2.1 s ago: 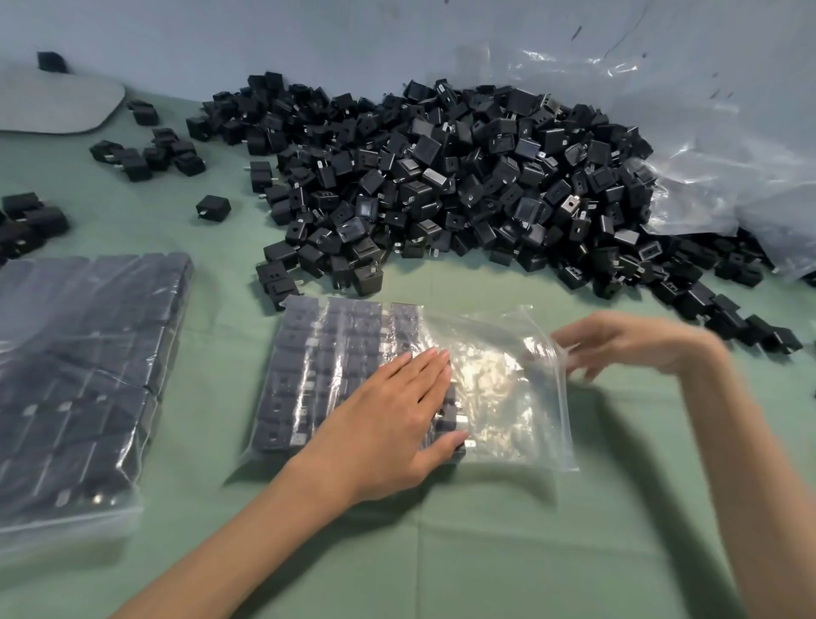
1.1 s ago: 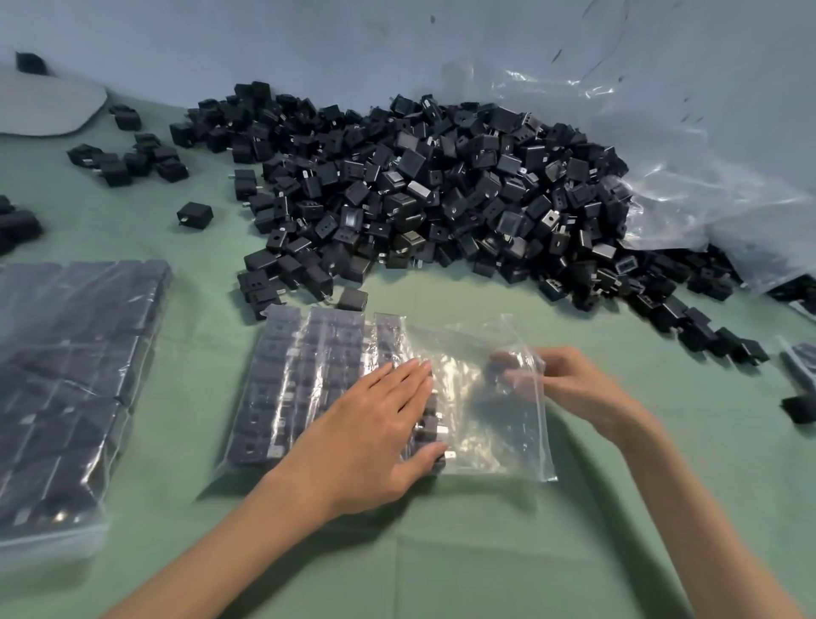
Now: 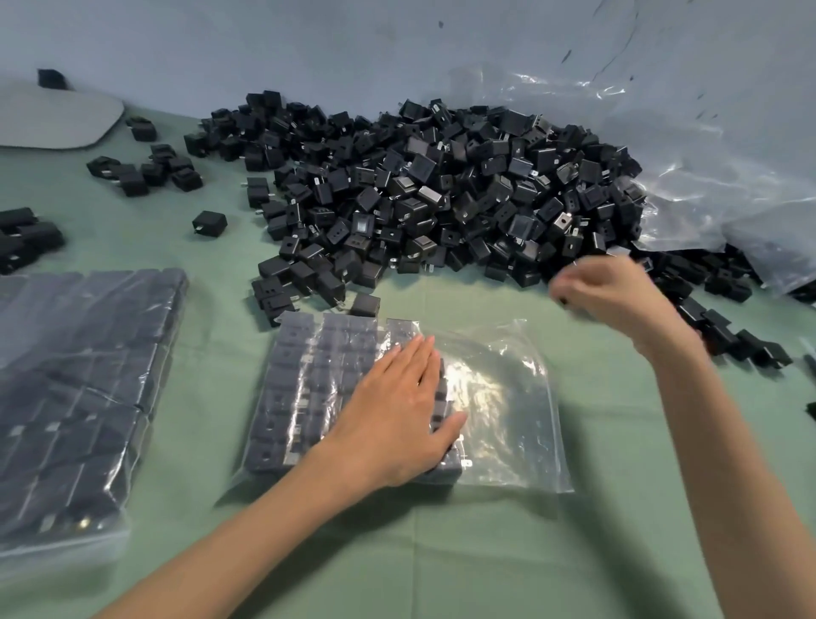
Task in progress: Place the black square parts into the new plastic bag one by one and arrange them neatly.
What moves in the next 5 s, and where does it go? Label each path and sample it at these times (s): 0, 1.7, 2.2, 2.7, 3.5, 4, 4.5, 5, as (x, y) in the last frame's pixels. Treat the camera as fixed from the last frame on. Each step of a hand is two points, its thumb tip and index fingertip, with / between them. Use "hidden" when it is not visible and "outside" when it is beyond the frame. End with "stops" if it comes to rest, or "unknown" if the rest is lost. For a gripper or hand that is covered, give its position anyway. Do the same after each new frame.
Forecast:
black square plug adapter: (365, 306) (468, 365) (435, 346) hidden hidden hidden hidden hidden
black square plug adapter: hidden hidden hidden hidden (602, 366) (522, 353) (459, 343) (469, 336)
left hand: (467, 408)/(440, 336) (415, 363)/(427, 354) (421, 367)/(430, 345) (431, 373)/(444, 331) (430, 375)/(443, 331) (431, 377)/(443, 335) (449, 335)/(431, 305) (448, 336)/(444, 300)
right hand: (555, 285)/(549, 289) (469, 357)/(460, 354) (442, 346)/(423, 338) (562, 289)/(547, 289) (597, 365)/(581, 350) unknown

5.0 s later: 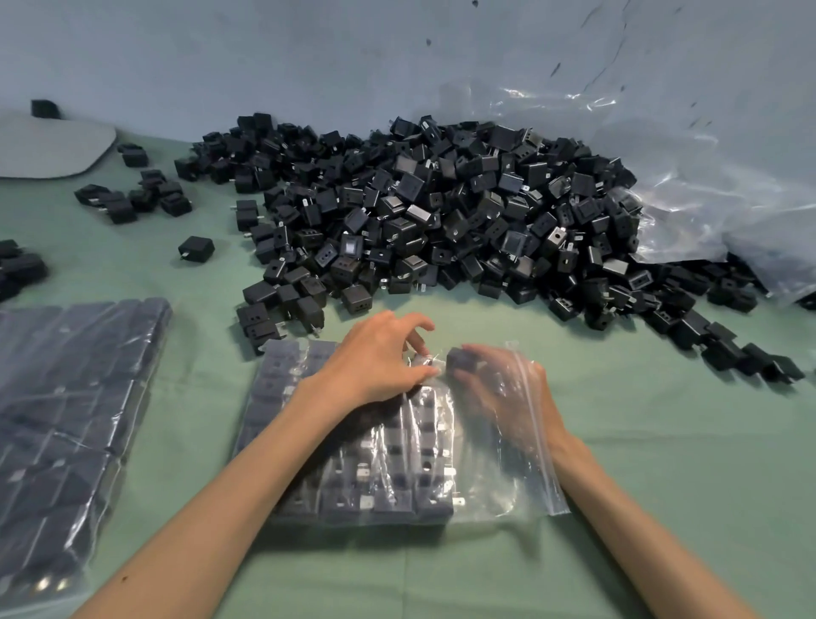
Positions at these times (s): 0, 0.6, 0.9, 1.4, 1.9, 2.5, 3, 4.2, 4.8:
clear zip bag being filled with black parts: (400, 433) (396, 434) (395, 434) (392, 432) (394, 432) (395, 431) (380, 434) (386, 432) (387, 434)
black square plug adapter: (462, 361) (448, 380) (446, 382) (443, 358) (446, 358) (418, 357) stops
black square plug adapter: hidden hidden hidden hidden hidden hidden hidden (503, 438) (480, 478)
left hand: (440, 361)/(435, 322) (429, 363)/(423, 336) (420, 356)/(423, 342) (427, 364)/(427, 361) (441, 363)/(445, 329) (425, 368)/(417, 319) (452, 405)/(433, 340) (437, 478)/(430, 391) (451, 498)/(439, 408)
right hand: (454, 368)/(456, 345) (441, 391)/(430, 351) (450, 399)/(437, 357) (446, 367)/(433, 359) (442, 365)/(447, 361) (451, 374)/(426, 351) (506, 256)/(489, 268) (495, 446)/(471, 420) (485, 486)/(457, 456)

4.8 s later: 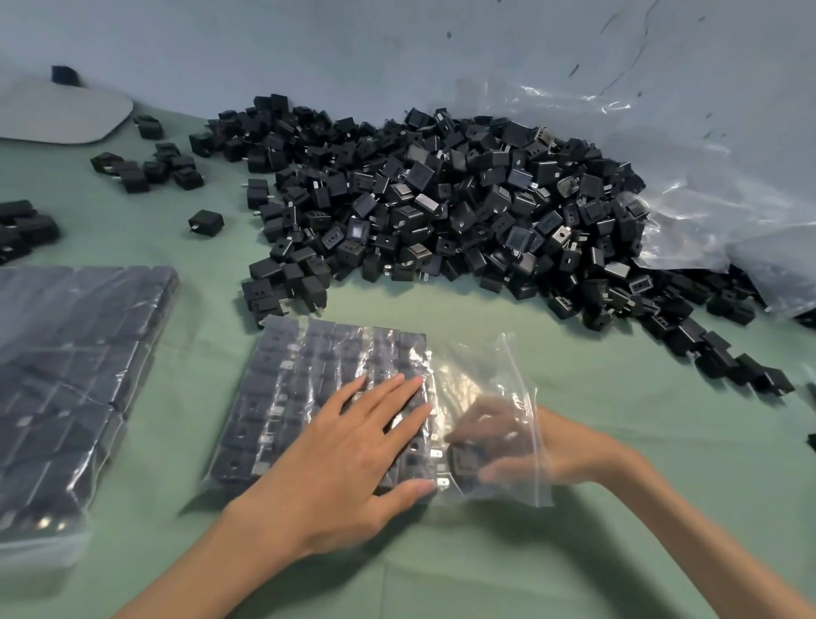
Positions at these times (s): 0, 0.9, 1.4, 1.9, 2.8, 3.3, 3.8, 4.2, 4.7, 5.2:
black square plug adapter: (467, 461) (473, 485) (472, 492) (467, 491) (465, 498) stops
black square plug adapter: hidden hidden hidden hidden hidden (440, 272) (508, 433) (474, 440) (460, 456) (462, 454)
left hand: (437, 475)/(432, 391) (471, 490)/(457, 391) (467, 494)/(456, 394) (473, 488)/(459, 388) (488, 490)/(463, 392) (487, 488)/(464, 390) (486, 486)/(463, 372) (481, 471)/(450, 357) (481, 481)/(458, 369) (485, 474)/(460, 381)
right hand: (471, 468)/(446, 439) (471, 473)/(471, 463) (473, 464)/(466, 461) (476, 469)/(454, 452) (452, 270)/(436, 248) (437, 280)/(441, 259) (502, 434)/(484, 420) (478, 432)/(446, 405) (469, 453)/(456, 444) (471, 464)/(468, 440)

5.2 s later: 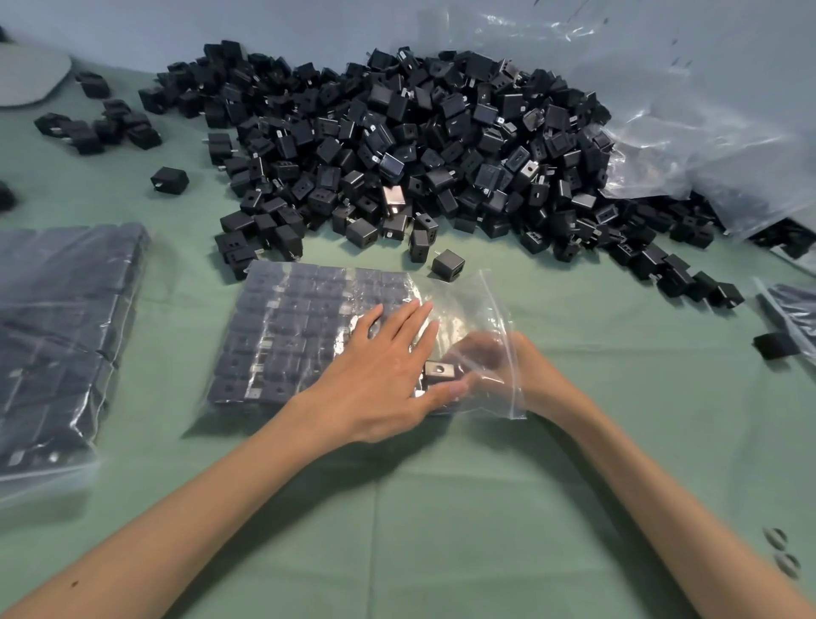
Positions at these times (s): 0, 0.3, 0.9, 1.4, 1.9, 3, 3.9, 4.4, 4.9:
black square plug adapter: (447, 265) (447, 265) (447, 265) (447, 265) (526, 263) (441, 352) stops
black square plug adapter: (420, 245) (420, 245) (420, 245) (420, 245) (420, 245) (420, 245) (420, 238) (505, 332) (449, 330)
left hand: (461, 384)/(437, 311) (455, 377)/(446, 311) (463, 405)/(438, 309) (459, 381)/(441, 313) (459, 381)/(439, 314) (453, 380)/(432, 304) (460, 379)/(447, 309) (458, 379)/(443, 309) (459, 378)/(432, 295)
right hand: (450, 383)/(447, 362) (453, 393)/(449, 362) (456, 369)/(436, 357) (508, 317)/(490, 317) (517, 249)/(519, 272) (450, 347)/(452, 341) (413, 250)/(441, 247) (505, 329)/(482, 310) (453, 333)/(440, 320)

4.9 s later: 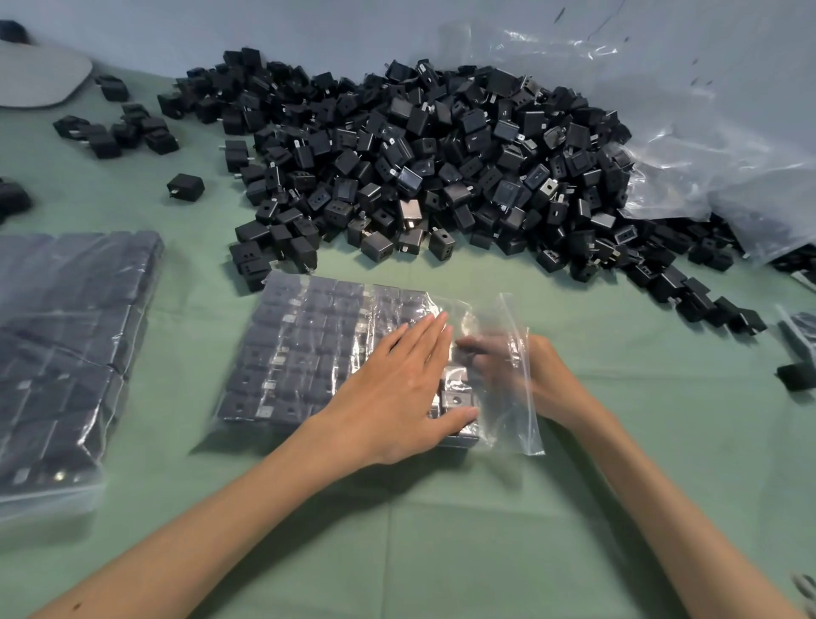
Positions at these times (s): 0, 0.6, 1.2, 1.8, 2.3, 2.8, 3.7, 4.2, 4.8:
black square plug adapter: (441, 244) (441, 244) (441, 244) (543, 269) (467, 334) (454, 333) (462, 337) (456, 337) (448, 336)
black square plug adapter: (409, 211) (409, 211) (409, 211) (409, 211) (409, 211) (409, 211) (409, 211) (408, 214) (548, 352)
left hand: (476, 404)/(450, 316) (477, 404)/(448, 314) (477, 404)/(463, 326) (476, 406)/(459, 326) (481, 405)/(445, 303) (470, 388)/(436, 293) (468, 391)/(457, 321) (473, 393)/(454, 320) (472, 390)/(427, 297)
right hand: (469, 355)/(455, 340) (452, 353)/(441, 338) (518, 341)/(503, 341) (538, 285)/(537, 285) (451, 348)/(456, 337) (466, 340)/(443, 308) (479, 377)/(449, 340) (378, 219)/(411, 221) (533, 322)/(527, 339)

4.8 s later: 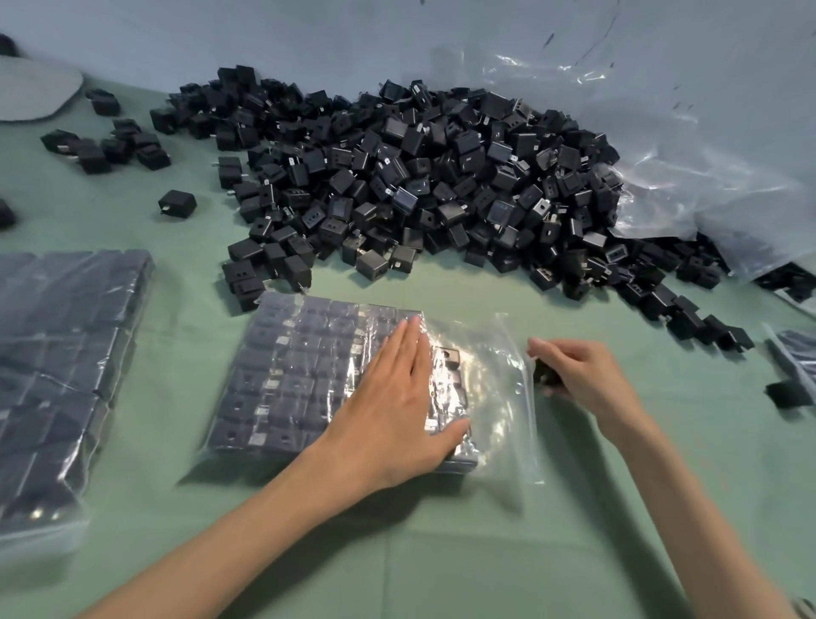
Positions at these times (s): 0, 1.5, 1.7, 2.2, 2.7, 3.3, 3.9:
black square plug adapter: (546, 373) (454, 336) (451, 335) hidden hidden hidden hidden
black square plug adapter: (403, 258) (403, 258) (403, 258) (403, 258) (400, 256) (556, 369) (479, 338)
left hand: (470, 413)/(424, 318) (469, 415)/(450, 332) (464, 405)/(442, 321) (476, 379)/(457, 315) stops
right hand: (529, 342)/(524, 359) (452, 339)/(439, 329) (451, 340)/(444, 336) (457, 363)/(441, 333) (420, 272)/(385, 253) (531, 380)/(523, 351) (482, 358)/(483, 330)

